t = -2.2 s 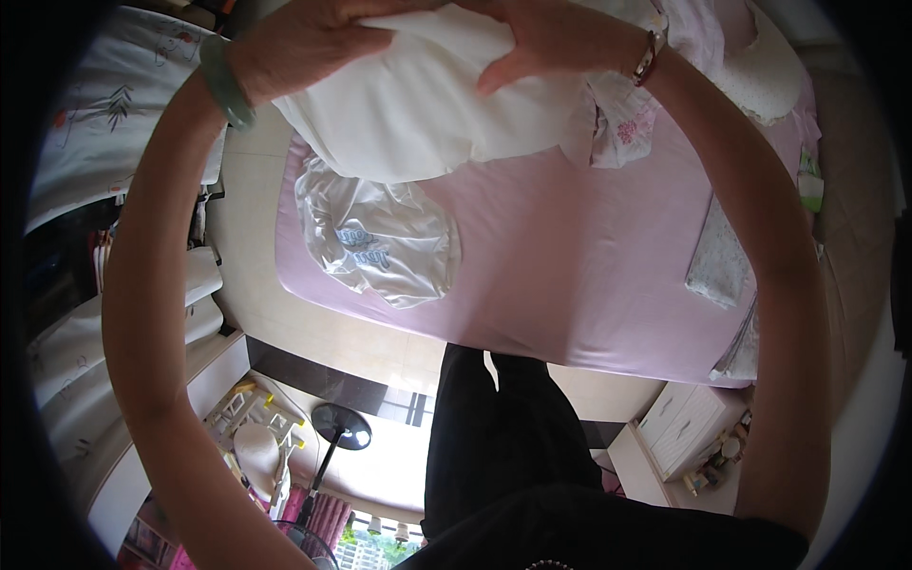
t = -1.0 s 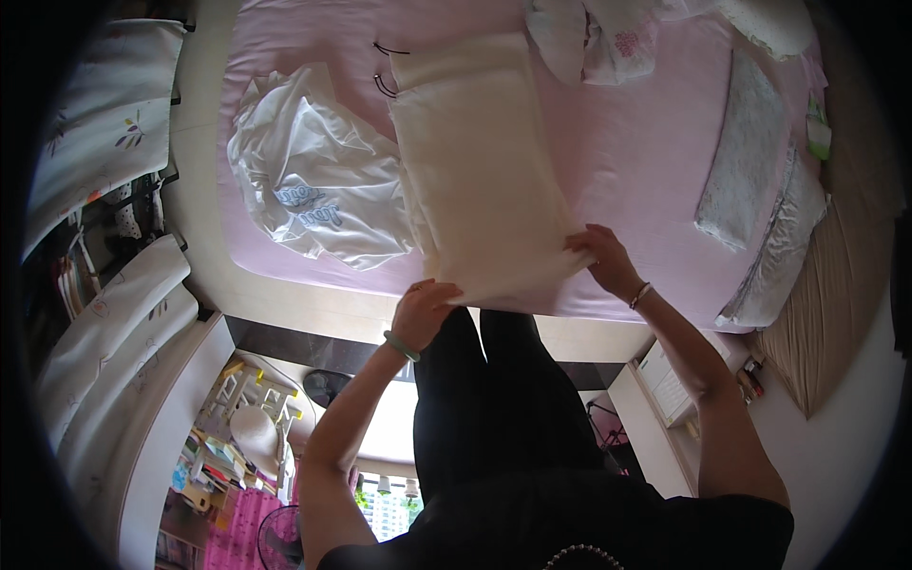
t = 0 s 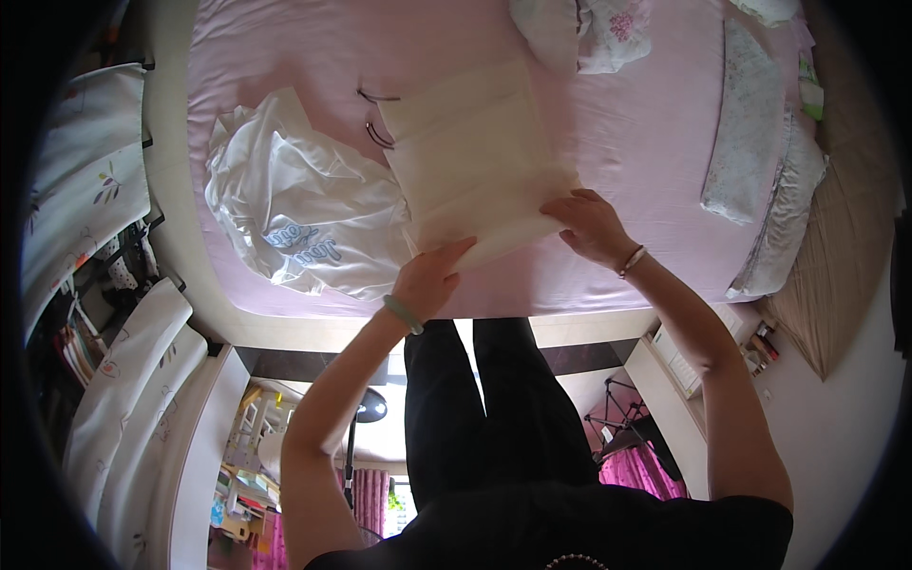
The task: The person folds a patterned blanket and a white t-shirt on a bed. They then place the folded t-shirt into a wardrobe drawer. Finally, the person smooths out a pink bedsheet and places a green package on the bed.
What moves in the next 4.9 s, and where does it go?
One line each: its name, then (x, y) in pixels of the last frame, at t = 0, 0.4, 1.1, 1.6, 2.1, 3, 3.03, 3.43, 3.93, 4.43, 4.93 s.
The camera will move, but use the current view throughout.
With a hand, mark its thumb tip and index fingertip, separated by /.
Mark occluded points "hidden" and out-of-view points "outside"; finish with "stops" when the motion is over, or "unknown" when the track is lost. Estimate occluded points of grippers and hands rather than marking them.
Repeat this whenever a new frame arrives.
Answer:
cream garment with dark drawstring: (475, 164) (456, 133) (441, 139) (494, 134) stops
white t-shirt with blue lettering: (302, 202) (302, 202) (302, 202) (284, 200) (260, 233) outside outside outside outside outside outside
left hand: (449, 269)/(466, 230) (364, 121)/(354, 99) (408, 157)/(388, 119) (252, 241)/(257, 235) (285, 365)/(290, 349) (252, 533)/(174, 532) (276, 540)/(195, 550) outside unknown
right hand: (561, 222)/(547, 202) (520, 78)/(521, 55) (458, 125)/(452, 94) (317, 215)/(327, 194) (307, 199)/(303, 197) unknown

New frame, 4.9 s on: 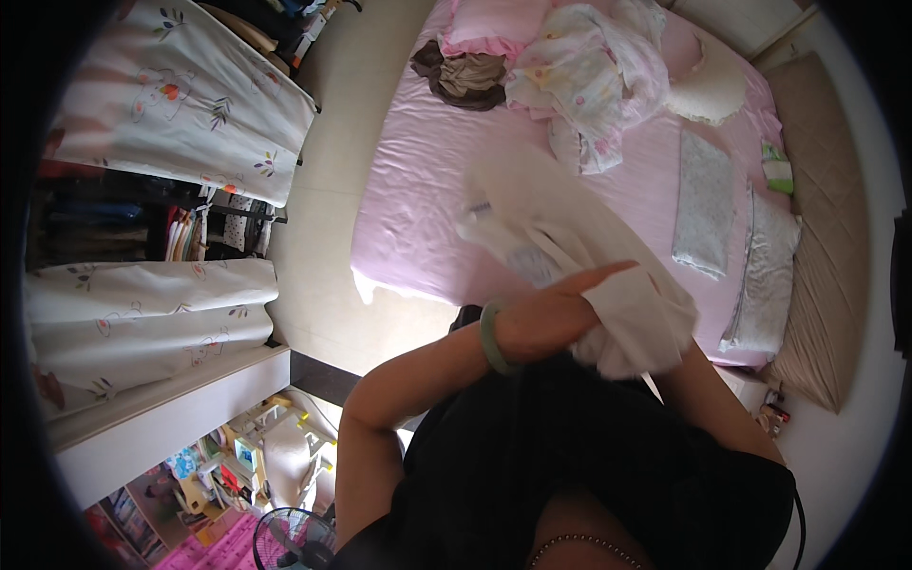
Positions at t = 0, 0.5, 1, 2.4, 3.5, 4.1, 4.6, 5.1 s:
white t-shirt with blue lettering: (584, 249) (534, 237) (576, 195) (516, 212) (492, 150) (537, 170) (513, 158) (474, 101)
left hand: (615, 293)/(638, 289) (408, 200)/(402, 199) (516, 197)/(509, 166) (486, 166)/(476, 149) (371, 126)/(400, 120) (469, 181)/(467, 193) (395, 115)/(388, 98) (310, 102)/(325, 100)
right hand: (533, 180)/(513, 170) (631, 209)/(607, 192) (612, 135)/(572, 125) (468, 151)/(454, 111) (650, 68)/(632, 67) (562, 79)/(553, 71) (635, 96)/(630, 81) (570, 19)/(570, 7)

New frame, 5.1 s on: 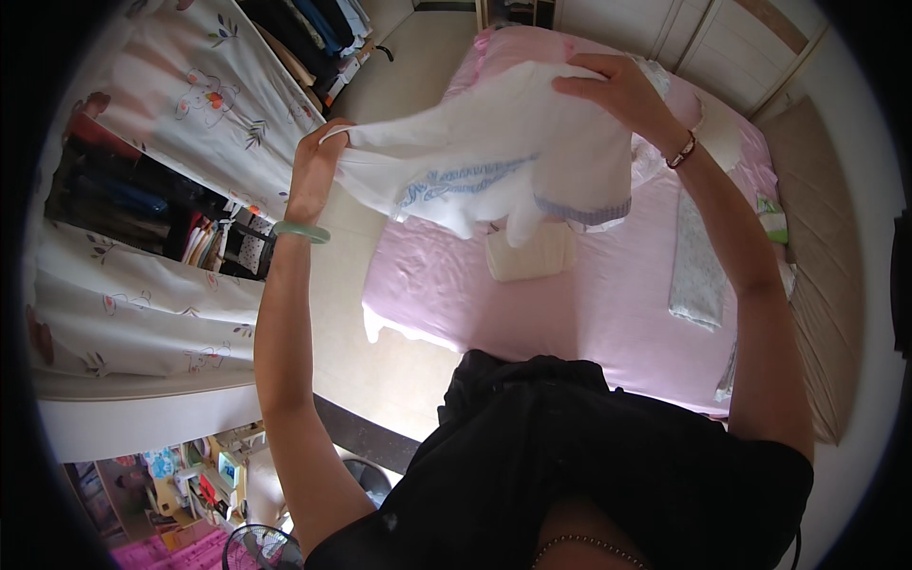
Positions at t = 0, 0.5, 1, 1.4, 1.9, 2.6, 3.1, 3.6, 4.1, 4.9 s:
white t-shirt with blue lettering: (484, 157) (454, 191) (455, 258) (464, 249) (446, 177) (483, 232) (481, 293) (397, 303) (452, 251) (404, 242)
left hand: (352, 141)/(363, 142) (329, 163)/(331, 151) (428, 328)/(422, 320) (345, 200)/(347, 195) (348, 153)/(347, 141) (302, 188)/(316, 162) (277, 202)/(284, 180) (364, 187)/(368, 153) (401, 159)/(430, 120) (319, 155)/(324, 129)
right hand: (562, 92)/(562, 82) (550, 103)/(548, 95) (544, 275)/(543, 269) (543, 141)/(544, 137) (563, 86)/(563, 88) (614, 170)/(595, 153) (660, 247)/(645, 212) (411, 244)/(400, 202) (441, 171)/(457, 151) (470, 314)/(472, 291)

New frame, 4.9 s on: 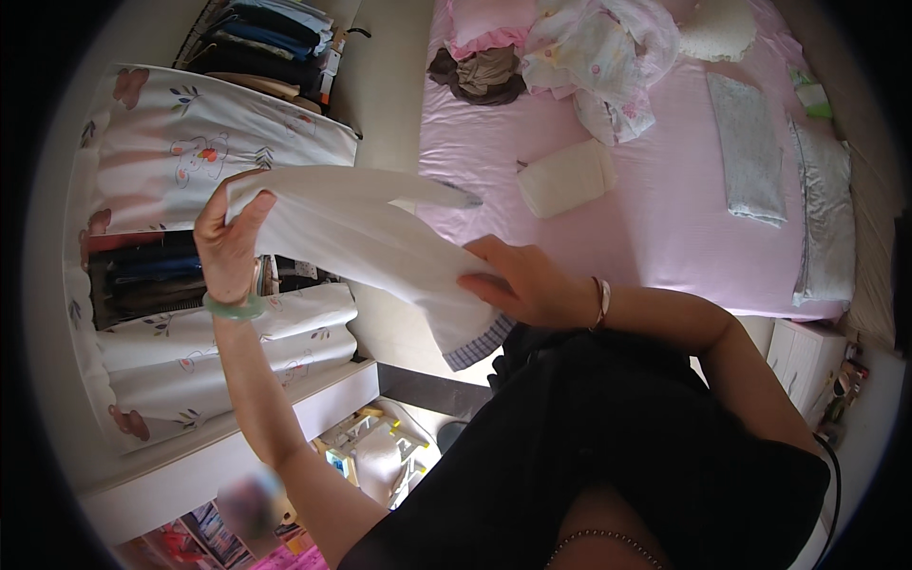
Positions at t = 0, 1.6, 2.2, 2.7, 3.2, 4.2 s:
white t-shirt with blue lettering: (378, 242) (385, 137) (444, 180) (462, 199) (468, 203) (465, 207)
left hand: (271, 198)/(264, 173) (324, 149)/(318, 139) (427, 242)/(434, 227) (471, 232)/(466, 212) (497, 214)/(493, 197) (470, 251)/(469, 230)
right hand: (473, 289)/(470, 263) (438, 65)/(438, 56) (520, 191)/(511, 186) (489, 222)/(482, 201) (517, 220)/(527, 199) (481, 231)/(467, 213)

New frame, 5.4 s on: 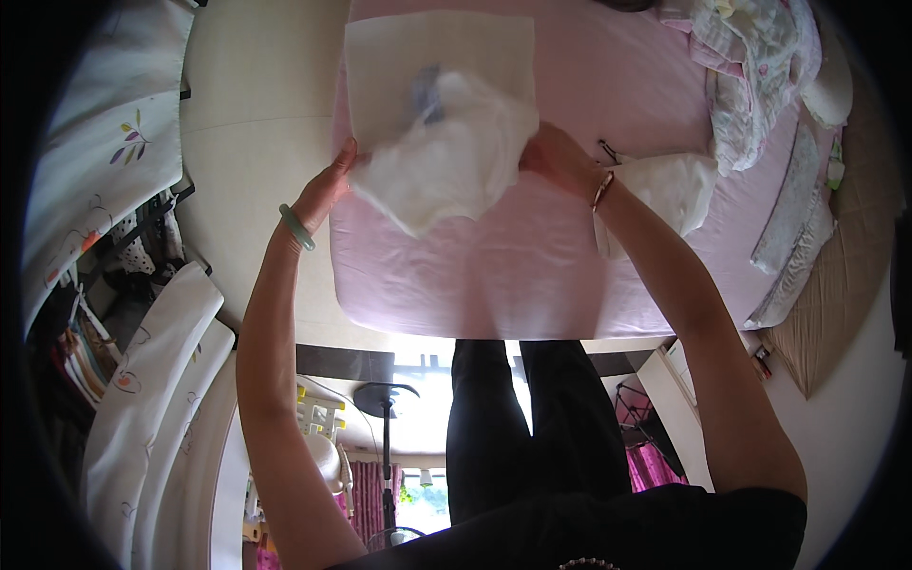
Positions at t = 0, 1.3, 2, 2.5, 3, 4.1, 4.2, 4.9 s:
white t-shirt with blue lettering: (442, 128) (438, 135) (438, 137) (439, 138) (439, 143) (450, 138) (451, 144) (460, 137)
left hand: (357, 146)/(386, 161) (385, 164)/(381, 181) (431, 159)/(420, 114) (397, 223)/(414, 189) (383, 174)/(388, 175) (360, 164)/(362, 166) (363, 166)/(364, 167) (434, 134)/(401, 94)
right hand: (505, 146)/(486, 137) (508, 108)/(526, 93) (460, 148)/(460, 96) (526, 206)/(491, 170) (516, 106)/(518, 104) (556, 112)/(564, 118) (554, 115)/(562, 120) (495, 118)/(516, 77)

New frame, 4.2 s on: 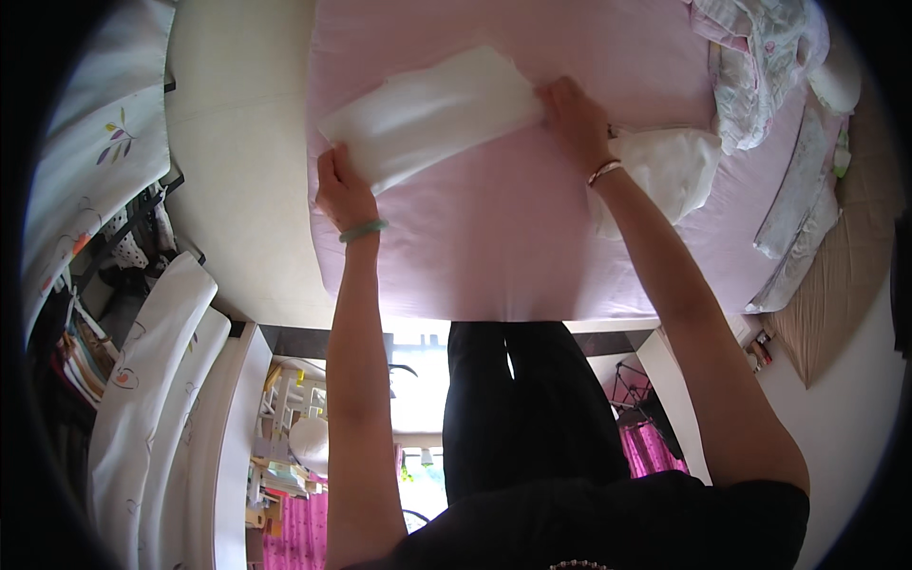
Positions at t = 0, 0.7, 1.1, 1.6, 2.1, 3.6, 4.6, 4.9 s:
cream garment with dark drawstring: (664, 174) (664, 174) (664, 174) (622, 199) (581, 232) hidden hidden hidden
white t-shirt with blue lettering: (432, 117) (441, 109) (591, 184) (638, 158) (602, 186) hidden hidden hidden
left hand: (340, 145)/(342, 145) (413, 107)/(377, 68) (577, 189)/(550, 174) (606, 176)/(571, 164) (567, 183)/(553, 175) unknown
right hand: (544, 84)/(552, 89) (478, 88)/(501, 44) (646, 163)/(645, 136) (682, 167)/(686, 151) (655, 206)/(633, 190) unknown

